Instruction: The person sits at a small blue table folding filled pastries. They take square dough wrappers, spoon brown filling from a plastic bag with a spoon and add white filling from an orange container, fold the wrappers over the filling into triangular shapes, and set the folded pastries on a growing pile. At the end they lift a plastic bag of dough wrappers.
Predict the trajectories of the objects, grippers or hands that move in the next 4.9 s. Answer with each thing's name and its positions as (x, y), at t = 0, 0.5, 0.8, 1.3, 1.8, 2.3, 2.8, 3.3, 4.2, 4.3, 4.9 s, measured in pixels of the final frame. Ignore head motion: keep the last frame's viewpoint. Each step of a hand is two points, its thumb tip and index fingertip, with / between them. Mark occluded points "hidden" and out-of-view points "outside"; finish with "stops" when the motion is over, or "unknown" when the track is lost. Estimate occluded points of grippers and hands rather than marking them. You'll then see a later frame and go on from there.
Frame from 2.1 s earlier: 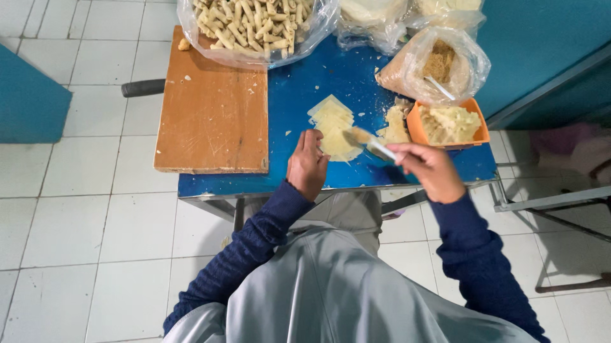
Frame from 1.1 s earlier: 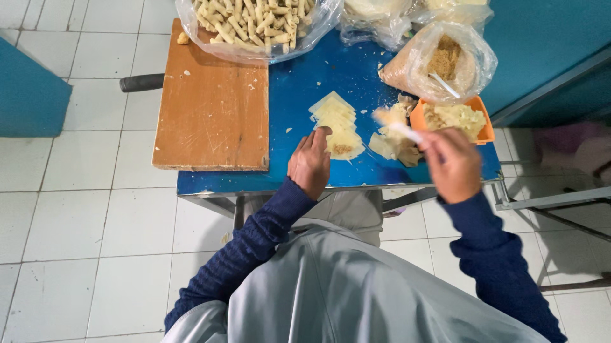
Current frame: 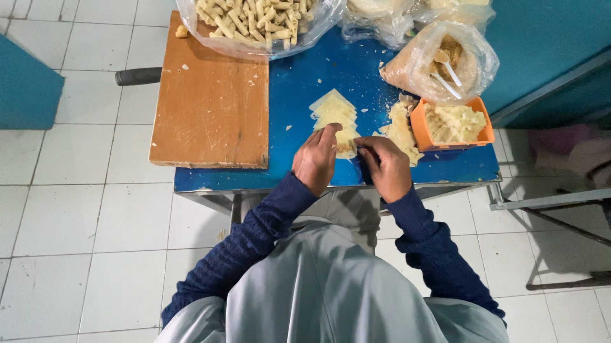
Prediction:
thin dough wrapper: (345, 146) (343, 147) (344, 143) (341, 146) (340, 144) (343, 143) (341, 141) (340, 142) (340, 144) (339, 143) (337, 126)
left hand: (332, 146)/(339, 127) (340, 161)/(340, 144) (336, 139)/(338, 140) (336, 145)/(337, 142) (325, 144)/(337, 138) (335, 137)/(335, 139) (332, 148)/(339, 137) (316, 158)/(331, 146) (325, 166)/(334, 150) (326, 165)/(333, 150) (325, 171)/(335, 151)
right hand: (363, 149)/(360, 141) (356, 144)/(353, 140) (352, 139)/(352, 135) (346, 149)/(349, 141) (347, 142)/(349, 138) (346, 145)/(349, 138) (346, 140)/(348, 136) (347, 139)/(345, 135) (359, 151)/(345, 136) (359, 153)/(344, 135) (350, 131)/(334, 102)

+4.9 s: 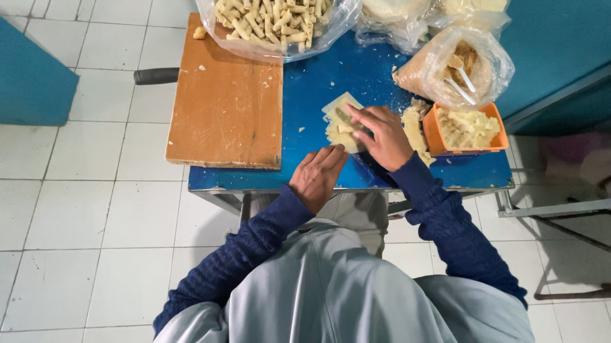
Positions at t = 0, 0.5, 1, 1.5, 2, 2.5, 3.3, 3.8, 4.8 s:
white plastic spoon: (462, 72) (462, 72) (461, 74) (456, 73) (473, 75) (475, 79) (468, 81) (462, 77) (355, 160)
thin dough wrapper: hidden (352, 141) (351, 141) (340, 153) (337, 153) (350, 149) (336, 159) stops
left hand: (334, 173)/(344, 153) (333, 173)/(346, 154) (336, 160)/(344, 150) (326, 153)/(329, 141) (320, 152)/(316, 147) (350, 146)/(345, 142) (319, 161)/(320, 146) stops
right hand: (360, 134)/(344, 105) outside (474, 85)/(477, 86) (466, 84)/(468, 83) (495, 87)/(491, 87) (496, 93)/(493, 89) (491, 98)/(485, 91) (479, 85)/(477, 79) (382, 170)/(377, 163)

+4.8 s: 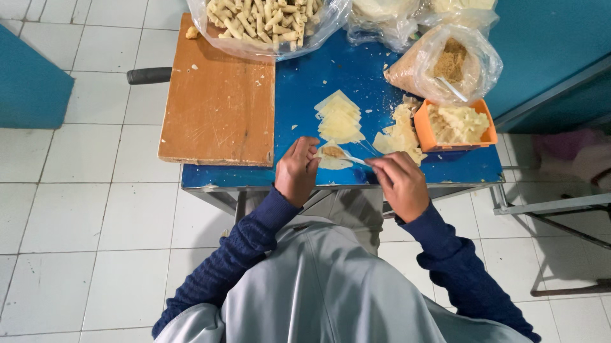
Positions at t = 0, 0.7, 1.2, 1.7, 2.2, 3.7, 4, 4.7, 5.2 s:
white plastic spoon: (348, 158) (377, 144) (460, 80) stops
thin dough wrapper: (332, 157) (334, 157) (333, 154) (331, 154) (332, 154) (330, 158) (327, 151) (309, 48) hidden
left hand: (315, 160)/(316, 143) (322, 169)/(322, 148) (319, 159)/(321, 147) (319, 158)/(322, 151) (325, 154)/(323, 155) (327, 161)/(329, 155) (324, 155)/(325, 146) (313, 153)/(315, 137) (317, 151)/(318, 128)
right hand: (376, 168)/(371, 161) (404, 164)/(401, 156) (455, 111)/(450, 97) (340, 171)/(345, 154) (342, 154)/(343, 152) (340, 159)/(339, 153) (350, 166)/(334, 146) (317, 54)/(315, 45) (382, 121)/(372, 113)

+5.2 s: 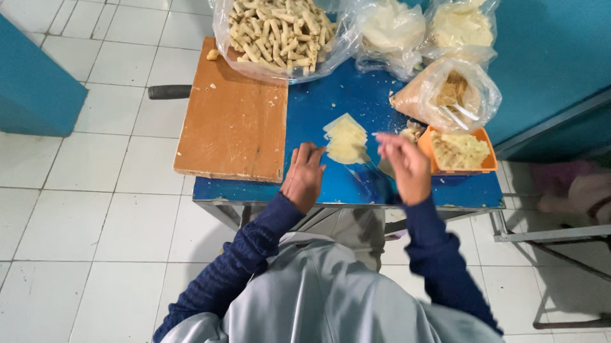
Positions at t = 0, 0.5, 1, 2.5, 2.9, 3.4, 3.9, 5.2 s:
white plastic spoon: (461, 109) (461, 109) (461, 109) hidden (464, 99) (452, 105) (453, 106) (364, 152)
left hand: (322, 170)/(323, 148) (335, 174)/(324, 136) (334, 173)/(321, 133) (331, 172)/(320, 133) (331, 173)/(320, 134) (332, 172)/(321, 134) (332, 171)/(323, 136) (332, 157)/(323, 145)
right hand: (386, 144)/(377, 136) (359, 172)/(362, 149) (362, 170)/(374, 139) (475, 96)/(474, 96) (477, 104)/(472, 102) (464, 112)/(463, 107) (466, 112)/(464, 106) (383, 157)/(379, 151)

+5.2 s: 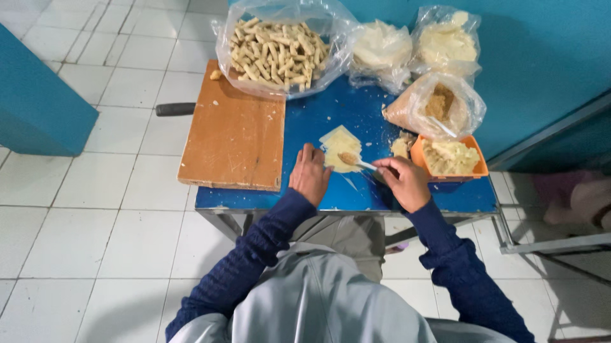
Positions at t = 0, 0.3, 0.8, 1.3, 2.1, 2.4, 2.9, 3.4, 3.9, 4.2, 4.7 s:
white plastic spoon: (361, 163) (358, 164) (375, 154) (444, 113) stops
thin dough wrapper: (343, 160) (343, 160) (343, 160) (348, 163) (343, 167) (346, 163) (345, 164) (343, 162) (341, 159) (339, 147) (342, 134)
left hand: (330, 169)/(322, 157) (328, 168)/(323, 161) (331, 163)/(329, 160) (336, 168)/(333, 160) (340, 176)/(339, 161) (340, 174)/(340, 164) (340, 161)/(340, 161) (341, 160)/(338, 157) (335, 155)/(334, 148) (327, 178)/(342, 162) (336, 178)/(344, 165)
right hand: (380, 168)/(376, 162) (381, 168)/(375, 163) (400, 162)/(396, 157) (408, 155)/(399, 141) (358, 172)/(353, 164) (355, 160)/(356, 158) (349, 164)/(351, 160) (348, 160)/(351, 155) (355, 164)/(348, 154) (359, 154)/(343, 137) (341, 134)/(337, 109)

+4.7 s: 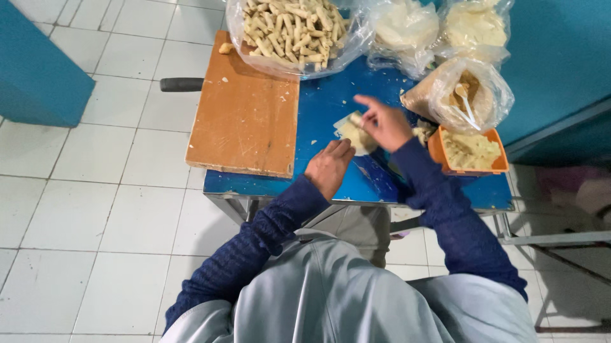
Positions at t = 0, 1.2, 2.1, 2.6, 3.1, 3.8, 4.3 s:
white plastic spoon: (466, 101) (461, 102) (463, 105) (472, 105) (463, 108) (395, 135) (368, 144)
left hand: (344, 164)/(353, 150) (342, 150)/(334, 136) (333, 144)/(331, 135) (332, 143)/(330, 133) (330, 143)/(335, 135) (338, 143)/(336, 133) (335, 148)/(338, 132)
right hand: (353, 118)/(350, 91) (459, 103)/(466, 105) (474, 109)/(473, 108) (482, 114)/(481, 109) (472, 112)/(473, 109) (412, 142)/(405, 137) (389, 149)/(383, 143)

